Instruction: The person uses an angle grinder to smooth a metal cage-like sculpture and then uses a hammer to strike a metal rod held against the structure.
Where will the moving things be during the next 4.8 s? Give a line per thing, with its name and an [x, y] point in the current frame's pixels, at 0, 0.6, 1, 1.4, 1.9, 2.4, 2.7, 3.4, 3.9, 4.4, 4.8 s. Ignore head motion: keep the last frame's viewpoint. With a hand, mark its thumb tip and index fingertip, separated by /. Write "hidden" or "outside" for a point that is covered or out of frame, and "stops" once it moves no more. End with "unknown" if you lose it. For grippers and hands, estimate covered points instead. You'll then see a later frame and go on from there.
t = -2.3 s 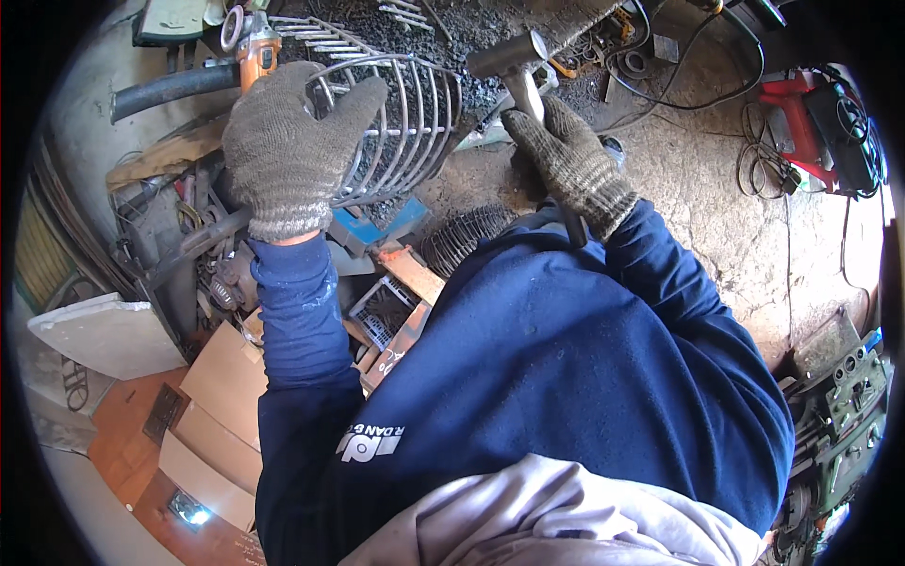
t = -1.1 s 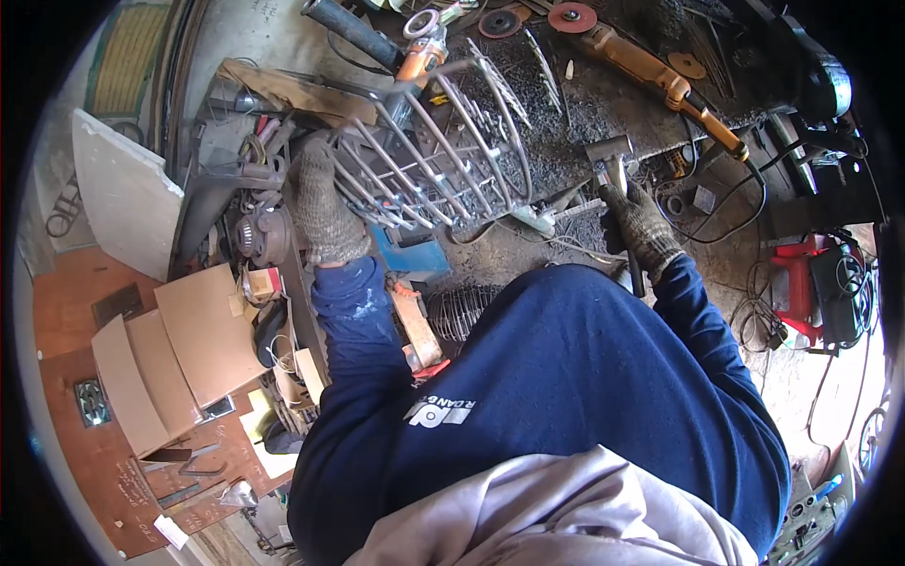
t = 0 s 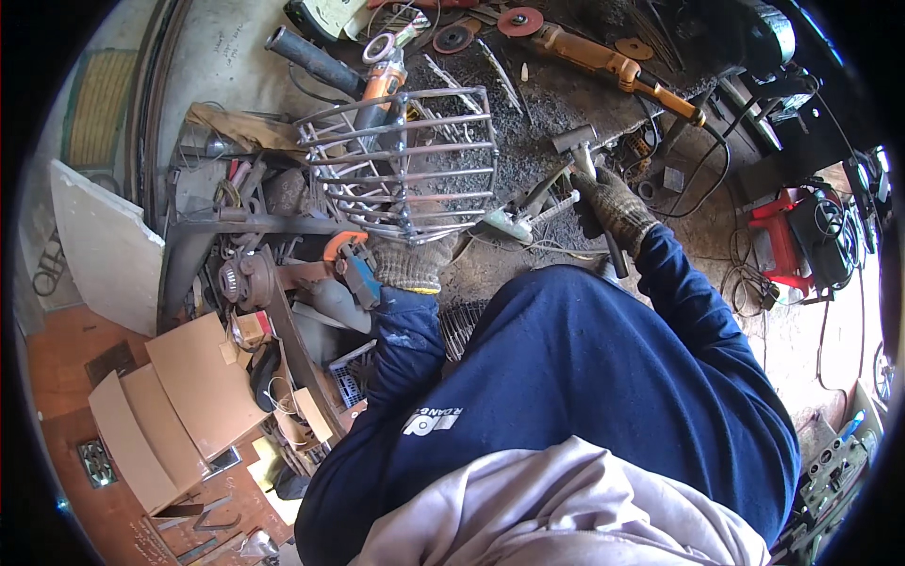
curved metal wire cage: [407, 163] [390, 172] [398, 186] [404, 186] [413, 180] [414, 195] [420, 198] [424, 196] [428, 191] [424, 187] [417, 191]
steel hammer: [583, 160] [588, 158] [572, 140] [556, 125] [571, 116] stops
left hand: [355, 201]/[387, 173] [290, 211]/[307, 185] [288, 224]/[308, 208] [294, 218]/[305, 194] [304, 216]/[299, 196] [324, 216]/[322, 201] [328, 221]/[326, 204] [324, 219]/[326, 202] [331, 216]/[325, 191] [331, 208]/[329, 186] [332, 202]/[336, 188]
right hand: [572, 173]/[578, 189] [577, 174]/[582, 182] [563, 162]/[574, 172] [546, 145]/[561, 153] [587, 142]/[601, 132] [586, 141]/[594, 129] [586, 138]/[593, 127] [587, 138]/[592, 124] [587, 143]/[592, 130] [586, 140]/[588, 122] [585, 139]/[591, 121]

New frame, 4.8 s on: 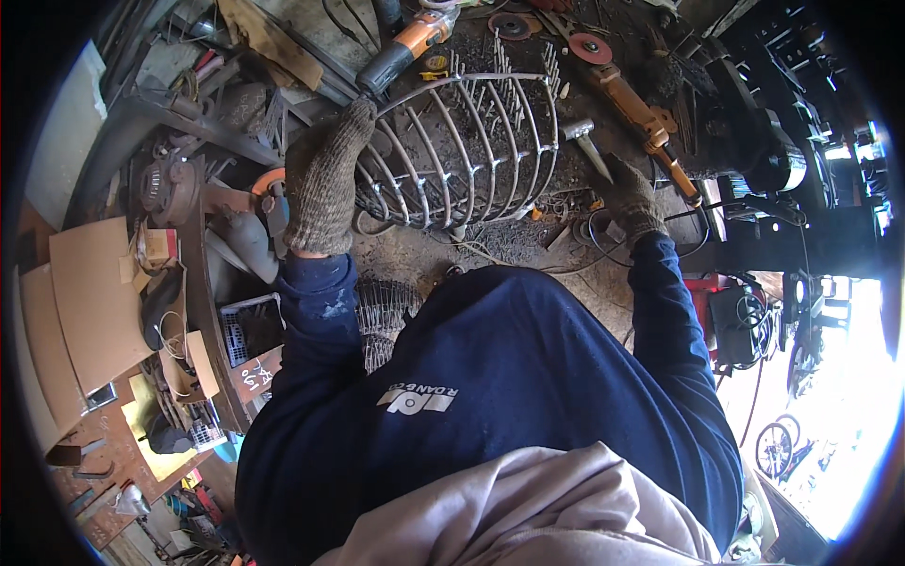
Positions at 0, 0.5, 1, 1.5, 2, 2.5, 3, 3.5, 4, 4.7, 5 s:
curved metal wire cage: [455, 153] [453, 158] [445, 156] [440, 154] [442, 146] [439, 142] [441, 141] [433, 147] [428, 153] stops
left hand: [357, 121]/[362, 108] [372, 130]/[368, 109] [350, 135]/[359, 109] [350, 133]/[354, 106] [338, 127]/[339, 96] [342, 104]/[365, 105] [348, 112]/[364, 100] [330, 126]/[342, 111] [329, 126]/[337, 119] [323, 130]/[326, 126] [328, 134]/[331, 127]

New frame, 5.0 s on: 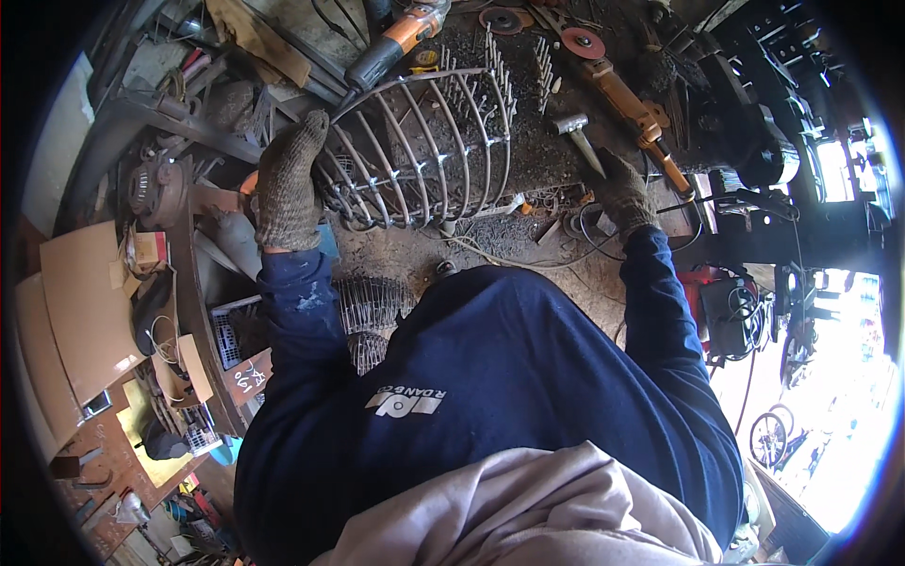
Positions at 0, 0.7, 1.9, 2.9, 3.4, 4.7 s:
curved metal wire cage: [416, 150] [432, 152] [447, 155] [425, 187] [396, 182] [379, 143]
steel hammer: [581, 141] [580, 140] [583, 137] [581, 137] [591, 138] [471, 163]
left hand: [313, 133]/[317, 125] [331, 121]/[331, 117] [326, 126]/[335, 123] [351, 189]/[347, 175] [336, 188]/[332, 176] [329, 153]/[314, 165]
right hand: [584, 168]/[597, 151] [587, 170]/[590, 153] [557, 149]/[561, 115] [577, 153]/[595, 138] [578, 157]/[579, 156] [451, 199]/[456, 155]

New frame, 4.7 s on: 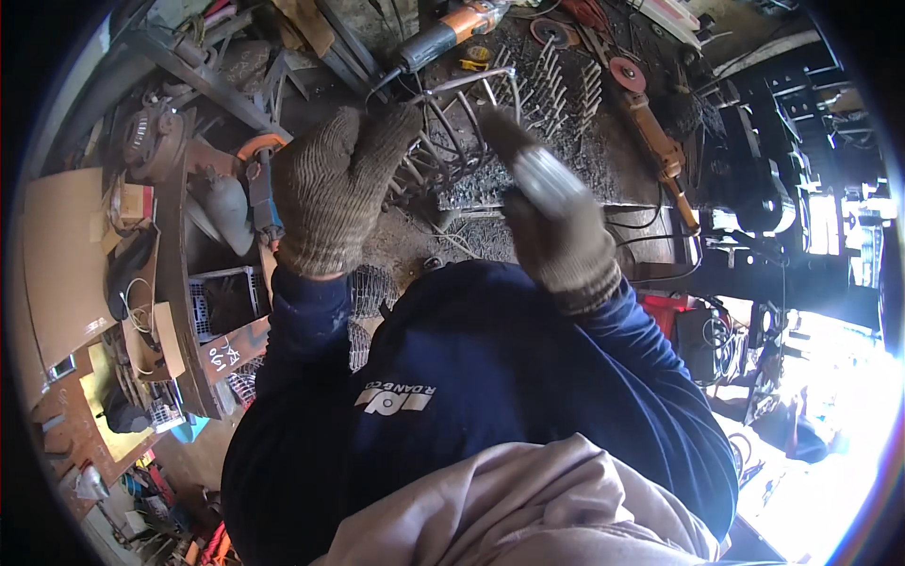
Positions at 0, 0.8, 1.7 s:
curved metal wire cage: [445, 130] [473, 146] [486, 138]
steel hammer: [537, 173] [621, 168] [658, 232]
left hand: [390, 129]/[368, 137] [377, 141]/[382, 113] [435, 135]/[429, 114]
right hand: [514, 204]/[521, 161] [576, 192]/[599, 149] [579, 246]/[593, 188]

